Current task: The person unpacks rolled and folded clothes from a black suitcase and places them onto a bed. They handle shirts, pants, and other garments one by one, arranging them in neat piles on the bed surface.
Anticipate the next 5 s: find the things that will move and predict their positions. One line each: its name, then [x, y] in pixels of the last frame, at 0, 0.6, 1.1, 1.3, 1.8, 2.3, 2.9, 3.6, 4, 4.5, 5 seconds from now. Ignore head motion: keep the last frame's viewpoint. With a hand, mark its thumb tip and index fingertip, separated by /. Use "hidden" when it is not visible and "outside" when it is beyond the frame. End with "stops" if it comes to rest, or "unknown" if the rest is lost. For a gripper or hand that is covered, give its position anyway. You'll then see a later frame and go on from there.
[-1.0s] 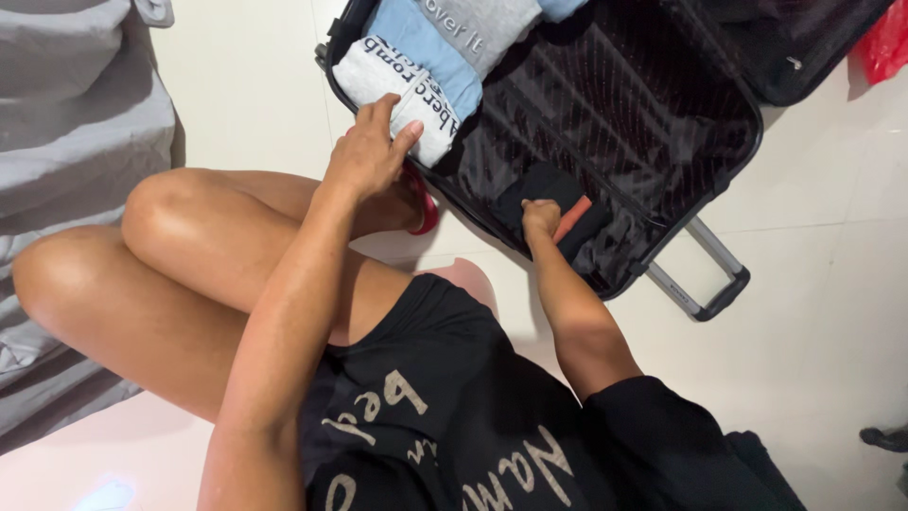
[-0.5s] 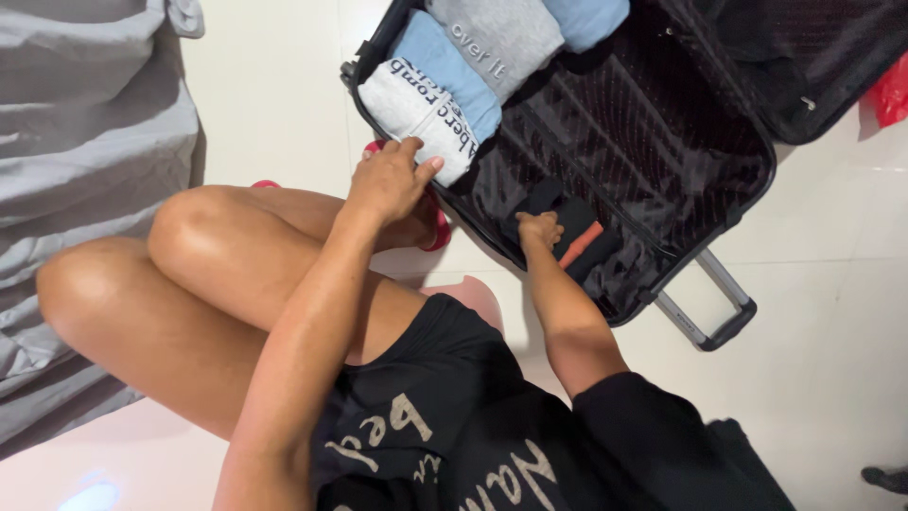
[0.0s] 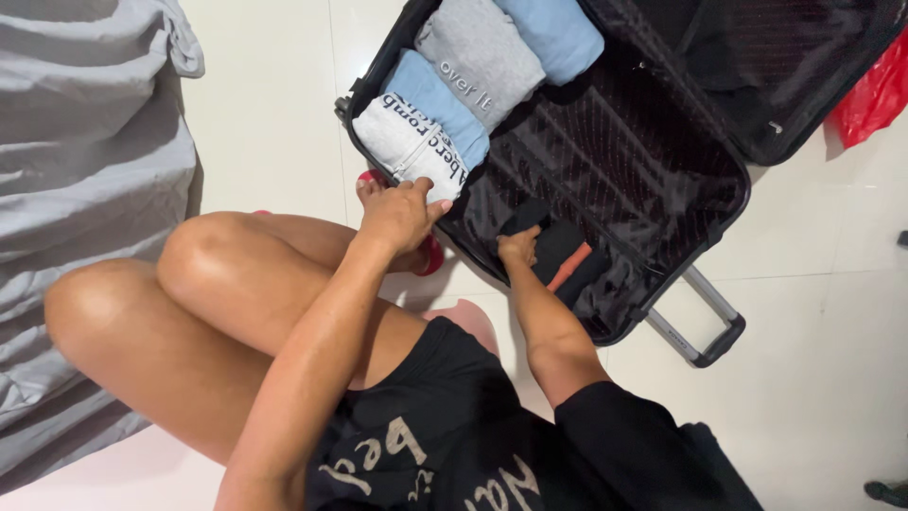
black folded garment: [522, 223] [470, 206] [469, 205] [463, 204] [460, 203] [431, 190] hidden outside outside outside hidden
orange and black rolled garments: [573, 270] [573, 270] [573, 270] [588, 270] [590, 272] [635, 247] outside hidden outside outside outside
left hand: [447, 200]/[426, 186] [483, 211]/[459, 179] [478, 211]/[454, 172] [473, 213]/[443, 171] [470, 211]/[441, 172] [424, 196]/[409, 156] unknown
right hand: [496, 230]/[539, 222] [483, 246]/[479, 202] [574, 273]/[597, 280] [565, 274]/[613, 279] [570, 285]/[618, 282] [611, 261]/[655, 246] outside unknown

